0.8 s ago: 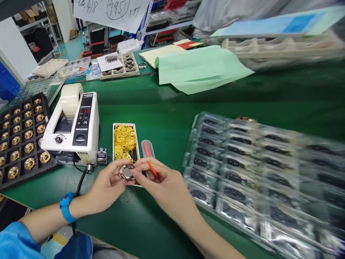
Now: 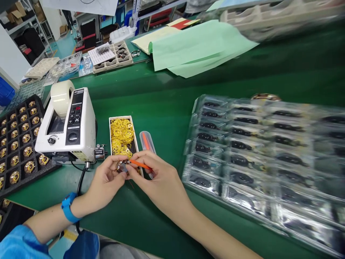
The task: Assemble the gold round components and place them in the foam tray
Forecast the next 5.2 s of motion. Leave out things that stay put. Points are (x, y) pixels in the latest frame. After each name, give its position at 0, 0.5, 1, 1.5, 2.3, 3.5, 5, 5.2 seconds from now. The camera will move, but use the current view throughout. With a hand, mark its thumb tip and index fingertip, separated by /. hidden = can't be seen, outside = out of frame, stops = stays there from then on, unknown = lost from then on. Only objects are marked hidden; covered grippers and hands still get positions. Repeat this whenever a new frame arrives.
orange plastic stick: (140, 165) (134, 169) (134, 171) (140, 164) (158, 216) (147, 187) (145, 184) (147, 183)
gold round watch case: (122, 167) (119, 168) (121, 167) (122, 169) (118, 180) (122, 176) stops
left hand: (132, 172)/(129, 160) (132, 168)/(127, 161) (132, 171)/(126, 160) (130, 168)/(125, 162) (124, 179)/(125, 180) (134, 179)/(128, 170) (134, 176)/(128, 168) (132, 172)/(126, 172)
right hand: (130, 164)/(130, 172) (131, 167)/(128, 172) (131, 167)/(129, 173) (127, 165)/(127, 169) (135, 201)/(123, 196) (134, 177)/(127, 175) (131, 175)/(127, 174) (131, 173)/(128, 172)

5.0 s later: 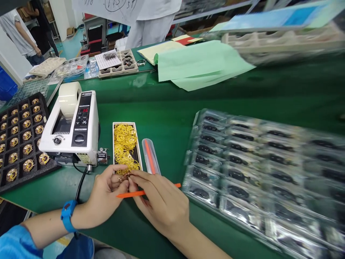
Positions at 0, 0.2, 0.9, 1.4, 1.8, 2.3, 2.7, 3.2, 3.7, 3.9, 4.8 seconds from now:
orange plastic stick: (148, 191) (150, 190) (164, 195) (150, 208) (152, 203) (155, 196) (156, 195) (156, 194) (157, 193) (157, 192) (161, 182)
gold round watch case: (125, 179) (125, 179) (119, 179) (123, 182) (123, 181) (123, 181) (124, 178) (124, 176) (125, 177) (125, 177) (121, 172)
left hand: (138, 182)/(131, 173) (137, 178)/(129, 178) (132, 176)/(121, 174) (129, 185)/(125, 181) (129, 184)/(125, 180) (137, 185)/(125, 181) (136, 178)/(124, 181) (134, 174)/(127, 179) (135, 175)/(124, 182) (133, 174)/(122, 183) (125, 168)/(121, 180)
right hand: (134, 180)/(130, 179) (134, 179)/(131, 178) (144, 178)/(137, 175) (134, 183)/(130, 190) (133, 183)/(134, 195) (134, 179)/(145, 201) (132, 178)/(135, 191) (133, 177)/(135, 189) (134, 177)/(142, 195) (134, 177)/(146, 196) (138, 170)/(149, 192)

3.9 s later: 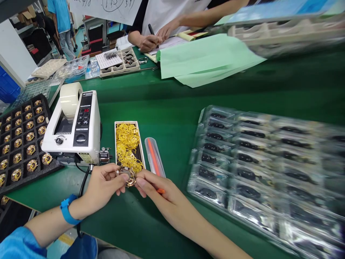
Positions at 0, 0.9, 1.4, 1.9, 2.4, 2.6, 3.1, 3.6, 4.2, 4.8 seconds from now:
orange plastic stick: (161, 191) (165, 181) (165, 182) (164, 184) (164, 185) (162, 183) (160, 184) (160, 183) (159, 183) (155, 182)
gold round watch case: (127, 176) (123, 171) (134, 177) (136, 178) (137, 179) (136, 178) (135, 187) (135, 187) (135, 186) (134, 183)
piece of clear tape: hidden hidden (72, 161) (74, 163) (104, 175) (122, 182) (136, 193) (136, 194) (135, 193) (134, 188)
left hand: (136, 173)/(125, 183) (127, 167)/(123, 179) (129, 183)/(134, 172) (64, 163)/(77, 165) (82, 165)/(84, 175) (114, 176)/(111, 190) (132, 188)/(128, 201) (131, 188)/(125, 201) (129, 188)/(117, 198) (126, 179)/(112, 188)
right hand: (136, 176)/(149, 195) (140, 169)/(152, 191) unknown

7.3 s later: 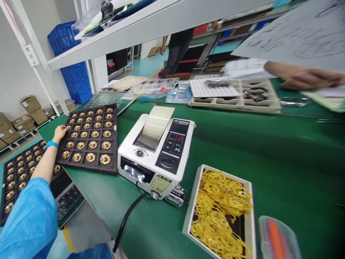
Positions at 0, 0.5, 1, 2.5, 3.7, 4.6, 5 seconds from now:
gold round watch case: (68, 128) (67, 128) (182, 222) (207, 224) (200, 231) (213, 244) (213, 232)
yellow plastic spacer ring: hidden hidden (182, 221) (209, 223) (200, 230) (212, 243) outside
left hand: (69, 128)/(67, 126) (70, 122)/(68, 121) (188, 214)/(191, 212) (236, 239)/(219, 217) (235, 258)/(218, 238) (218, 258)/(234, 239) (220, 240)/(226, 226)

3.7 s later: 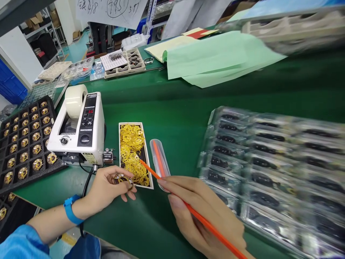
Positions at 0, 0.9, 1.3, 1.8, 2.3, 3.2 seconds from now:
orange plastic stick: (191, 210) (148, 187) (167, 223) (167, 189) (255, 194) (223, 190)
gold round watch case: (123, 181) (132, 184) (130, 176) (130, 177) (136, 186) (135, 186)
yellow plastic spacer ring: (123, 180) (133, 182) (137, 194) hidden hidden hidden
left hand: (139, 186)/(133, 177) (136, 192)/(141, 170) (132, 179)/(135, 165) (126, 181)/(136, 168) (124, 189)/(141, 192) (124, 188)/(142, 188)
right hand: (171, 190)/(153, 186) (144, 180)/(139, 184) (148, 195)/(150, 209) (158, 179)/(151, 178) (264, 168)/(194, 182) (211, 173)/(181, 187)

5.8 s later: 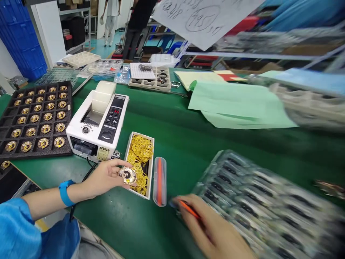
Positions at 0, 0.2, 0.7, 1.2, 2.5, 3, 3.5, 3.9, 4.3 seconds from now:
orange plastic stick: hidden (163, 181) (166, 188) (164, 188) (158, 187) (159, 200) (173, 210) (164, 204) (163, 204)
gold round watch case: (128, 175) (127, 173) (134, 179) (136, 181) (134, 181) (134, 184) (133, 186) (130, 187) (128, 187)
dark round watch dial: hidden (146, 181) (138, 181) (136, 181) (134, 180) hidden hidden hidden hidden
left hand: (132, 185)/(133, 168) (132, 181)/(134, 166) (134, 184)/(142, 171) (136, 184)/(144, 170) (145, 182)/(137, 175) (130, 183)/(137, 186) (147, 188)/(132, 180) (133, 189)/(139, 183) (132, 189)/(140, 183)

